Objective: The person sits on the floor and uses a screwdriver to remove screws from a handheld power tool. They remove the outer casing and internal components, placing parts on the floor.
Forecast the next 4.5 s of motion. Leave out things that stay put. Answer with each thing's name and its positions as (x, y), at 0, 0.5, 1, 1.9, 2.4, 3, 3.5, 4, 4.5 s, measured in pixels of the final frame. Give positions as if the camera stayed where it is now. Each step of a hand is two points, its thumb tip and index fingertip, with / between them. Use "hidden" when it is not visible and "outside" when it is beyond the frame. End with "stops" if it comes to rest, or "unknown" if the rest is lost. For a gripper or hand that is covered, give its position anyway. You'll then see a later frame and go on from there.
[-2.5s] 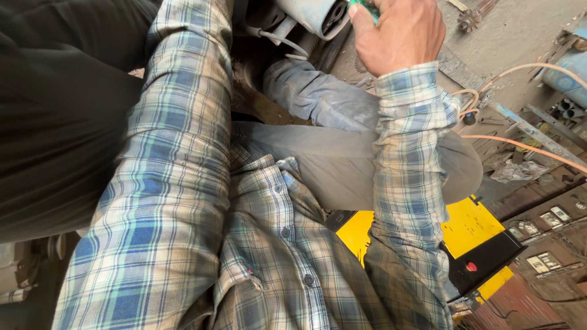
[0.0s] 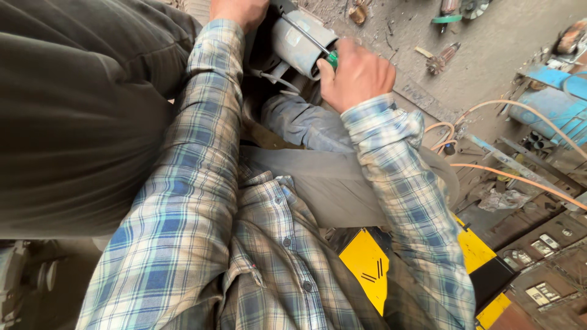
green-handled screwdriver: (322, 50) (316, 44) (317, 43) (314, 46) (314, 47) (314, 46) (312, 51) (312, 60) (314, 65)
grey-blue handheld power saw: (289, 41) (290, 39) (290, 41) (286, 40) (286, 36) (284, 39) (282, 38) (272, 35) (273, 36)
left hand: (261, 3)/(259, 5) outside outside outside outside outside outside (281, 56)/(276, 41) (269, 64)/(263, 30)
right hand: (329, 64)/(345, 61) (332, 61)/(337, 50) (328, 62)/(339, 59) (319, 60)/(339, 62) (317, 60)/(337, 62) (318, 59)/(338, 59) (316, 62)/(337, 61) (316, 71)/(333, 71) (317, 77)/(335, 71)

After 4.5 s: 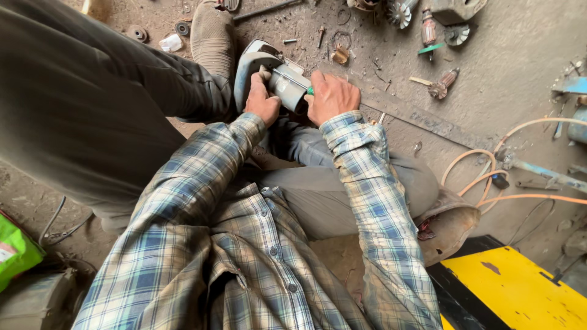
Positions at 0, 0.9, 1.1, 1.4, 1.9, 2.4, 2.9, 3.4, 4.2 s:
green-handled screwdriver: (302, 87) (304, 87) (304, 88) (303, 88) (303, 86) (307, 88) (349, 89) (357, 76) (331, 65)
grey-blue handheld power saw: (273, 79) (276, 79) (275, 78) (277, 78) (276, 78) (278, 77) (293, 85) (287, 85) (276, 59)
left hand: (273, 99)/(266, 77) (270, 95)/(270, 83) (269, 92)/(269, 83) (269, 88)/(270, 84) (267, 83)/(270, 83) (265, 80)/(270, 81) (298, 66)/(297, 63) (268, 78)/(250, 67) (278, 18)/(256, 34)
right hand: (307, 96)/(320, 88) (307, 94)/(320, 94) (307, 98)/(319, 92) (309, 97)/(324, 100) (308, 95)/(324, 96) (314, 97)/(328, 95) (350, 101)/(363, 102) (352, 94)/(358, 92) (320, 79)/(331, 56)

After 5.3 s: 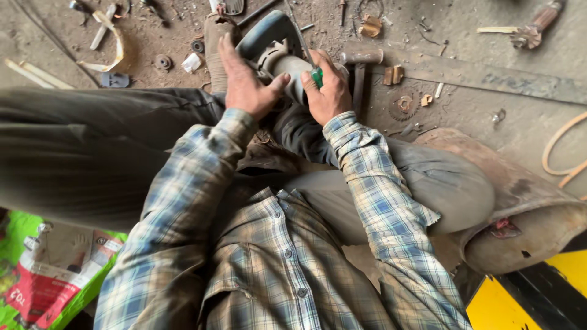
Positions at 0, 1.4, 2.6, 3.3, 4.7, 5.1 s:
green-handled screwdriver: (309, 59) (353, 45) (312, 47) (314, 51) (331, 56) (275, 14)
grey-blue handheld power saw: (280, 60) (279, 54) (289, 42) (286, 28) (266, 43) (262, 31)
left hand: (277, 70)/(219, 24) (252, 52)/(250, 38) (245, 38)/(252, 9) (265, 16)/outside (227, 41)/(229, 26) (254, 70)/(248, 50)
right hand: (302, 70)/(311, 49) (332, 65)/(337, 45) (305, 54)/(317, 41) (306, 66)/(313, 56) (310, 76)/(315, 67) (267, 36)/(270, 17)

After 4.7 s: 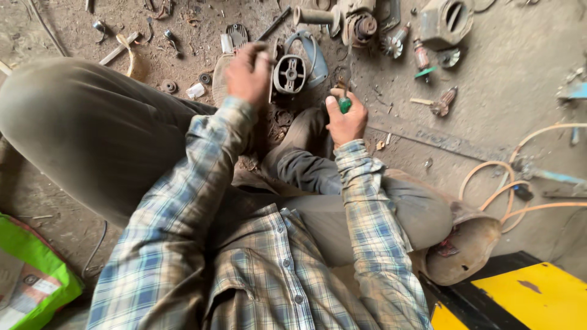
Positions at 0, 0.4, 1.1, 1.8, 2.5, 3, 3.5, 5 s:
green-handled screwdriver: (348, 84) (299, 53) (312, 102) (289, 143) (279, 157) (267, 156) (272, 149) (266, 151)
grey-blue handheld power saw: (293, 70) (281, 65) (290, 96) (299, 111) (290, 126) (284, 132) (293, 126) (300, 107)
left hand: (263, 63)/(264, 53) (268, 96)/(263, 80) (264, 95)/(259, 97) (280, 103)/(277, 91) (265, 125)/(277, 107) (257, 132)/(269, 113) (268, 130)/(280, 107) (283, 124)/(293, 100)
right hand: (330, 97)/(333, 92) (289, 67)/(293, 54) (301, 121)/(303, 104) (299, 153)/(298, 144) (302, 164)/(295, 163) (293, 162)/(288, 160) (298, 152)/(293, 150) (288, 150)/(285, 150)

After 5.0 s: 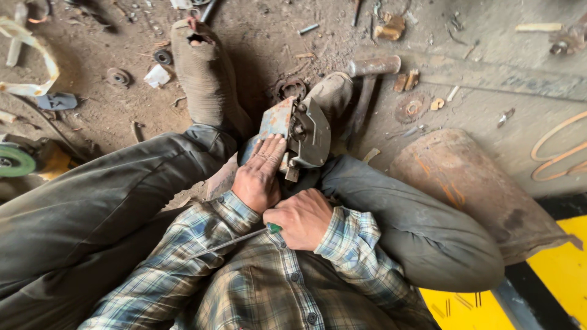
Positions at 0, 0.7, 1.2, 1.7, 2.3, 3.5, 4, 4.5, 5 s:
green-handled screwdriver: (252, 235) (249, 240) (254, 227) (307, 157) (297, 148) (356, 86) (363, 30) (365, 51) outside
grey-blue handheld power saw: (293, 138) (301, 136) (300, 139) (272, 138) (277, 143) (286, 109) (285, 90) (277, 94) (332, 187)
left hand: (272, 170)/(281, 139) (268, 172)/(284, 139) (264, 155)/(273, 125) (229, 117)/(231, 87) (236, 137)/(220, 99) (258, 110)/(231, 78) (245, 95)/(240, 71) (230, 88)/(238, 60) (288, 162)/(317, 122)
right hand: (281, 222)/(277, 224) (285, 225)/(280, 226) (286, 212)/(281, 217) (307, 173)/(302, 161) (299, 168)/(296, 149) (329, 98)/(336, 81) (334, 46)/(336, 38) (331, 66)/(321, 55) (416, 265)/(407, 237)

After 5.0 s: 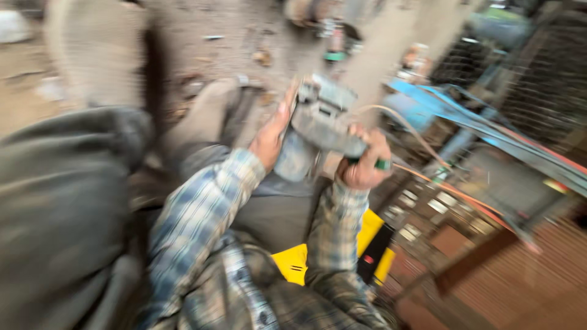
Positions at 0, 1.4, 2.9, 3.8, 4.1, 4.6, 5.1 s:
green-handled screwdriver: (394, 166) (479, 226) (364, 129) (280, 65) (249, 9) (303, 40) (275, 145)
grey-blue handheld power saw: (316, 124) (381, 230) (304, 110) (224, 73) (219, 56) (226, 64) (226, 64)
left hand: (284, 109)/(296, 88) (355, 216)/(358, 207) (271, 92)/(271, 96) (202, 76)/(184, 47) (213, 88)/(185, 59) (228, 104)/(226, 94) (232, 149)/(225, 138)
right hand: (375, 145)/(363, 140) (436, 228)/(435, 215) (338, 126)/(337, 121) (261, 68)/(263, 49) (246, 33)/(241, 11) (288, 49)/(298, 38) (284, 158)/(289, 151)

